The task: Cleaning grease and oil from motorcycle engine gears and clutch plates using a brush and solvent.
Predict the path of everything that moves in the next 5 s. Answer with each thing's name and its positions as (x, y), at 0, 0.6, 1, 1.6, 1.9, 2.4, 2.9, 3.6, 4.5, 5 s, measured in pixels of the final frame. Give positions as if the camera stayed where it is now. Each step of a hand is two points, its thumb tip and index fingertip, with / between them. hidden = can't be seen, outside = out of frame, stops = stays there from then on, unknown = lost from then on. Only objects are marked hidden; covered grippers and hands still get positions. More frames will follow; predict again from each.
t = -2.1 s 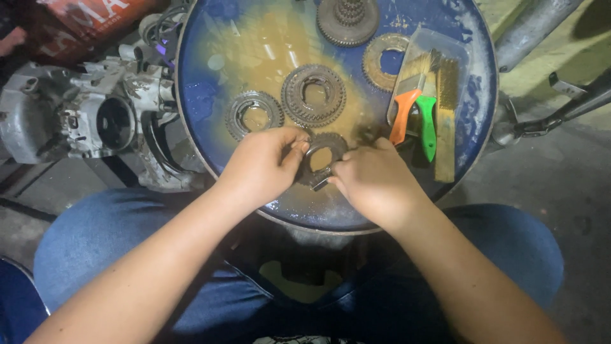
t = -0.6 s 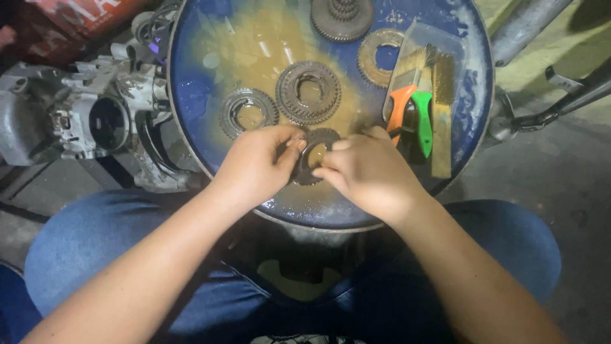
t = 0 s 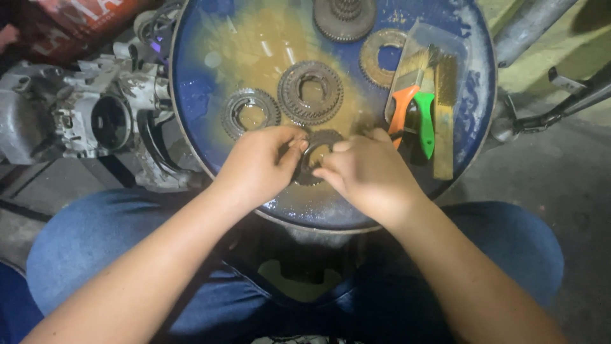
right hand: (319, 171)/(329, 175) (329, 174)/(340, 177) (335, 170)/(342, 182) (329, 171)/(341, 185) (322, 171)/(333, 179) (325, 168)/(336, 174) (342, 172)/(348, 181) (326, 172)/(335, 176) (323, 175)/(332, 178) (333, 179)/(339, 185)

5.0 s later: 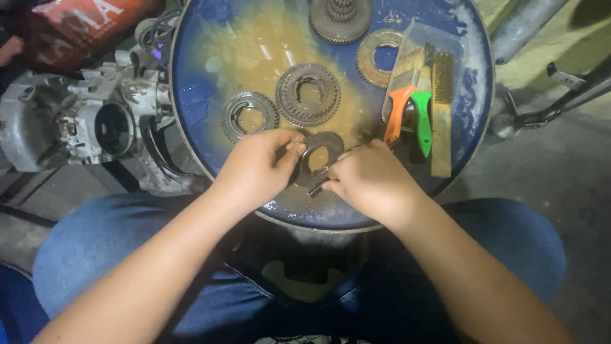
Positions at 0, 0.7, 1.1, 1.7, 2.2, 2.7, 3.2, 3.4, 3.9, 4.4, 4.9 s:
small black-handled scrub brush: (320, 185) (314, 181) (316, 183) (309, 180) (312, 157) (331, 141) (342, 142) (326, 151) (333, 153) (329, 149) (331, 143)
right hand: (332, 182)/(338, 187) (325, 175)/(333, 179) (324, 179)/(335, 183) (318, 177)/(325, 180) (320, 156)/(329, 166) (342, 144)/(352, 154) (351, 140)/(357, 144) (336, 150)/(344, 153) (341, 151)/(348, 154) (338, 150)/(348, 151) (339, 146)/(353, 153)

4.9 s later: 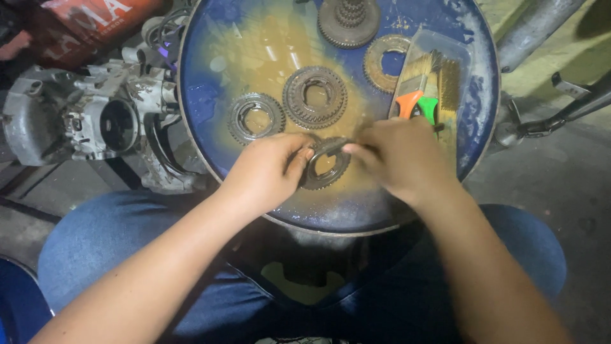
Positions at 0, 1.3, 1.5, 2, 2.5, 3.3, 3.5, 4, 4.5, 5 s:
small black-handled scrub brush: (339, 145) (329, 152) (344, 142) (340, 143) (329, 153) (345, 146) (330, 161) (349, 147) (354, 158) (355, 148)
right hand: (347, 148)/(360, 156) (337, 153)/(346, 160) (354, 144)/(360, 149) (348, 146)/(356, 150) (338, 150)/(346, 169) (353, 149)/(362, 152) (338, 160)/(348, 166) (357, 149)/(361, 146) (365, 155)/(368, 156) (370, 151)/(373, 152)

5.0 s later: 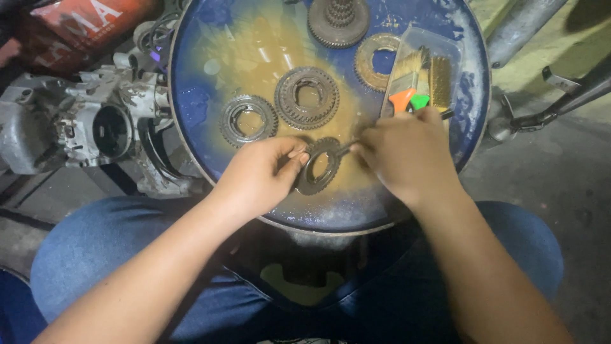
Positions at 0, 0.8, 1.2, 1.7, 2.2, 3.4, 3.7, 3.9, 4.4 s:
small black-handled scrub brush: (347, 148) (348, 157) (345, 164) (337, 178) (340, 174) (336, 173) (340, 170) (340, 172) (344, 168)
left hand: (297, 164)/(307, 163) (296, 159)/(306, 155) (300, 163)/(309, 159) (299, 161)/(309, 157) (301, 159)/(311, 159) (313, 166)/(316, 164) stops
right hand: (362, 150)/(366, 151) (363, 154)/(370, 157) (358, 161)/(364, 163) (342, 176)/(358, 185) (348, 169)/(362, 178) (351, 165)/(364, 181) (352, 163)/(362, 178) (351, 167)/(358, 184) (351, 167)/(362, 184)

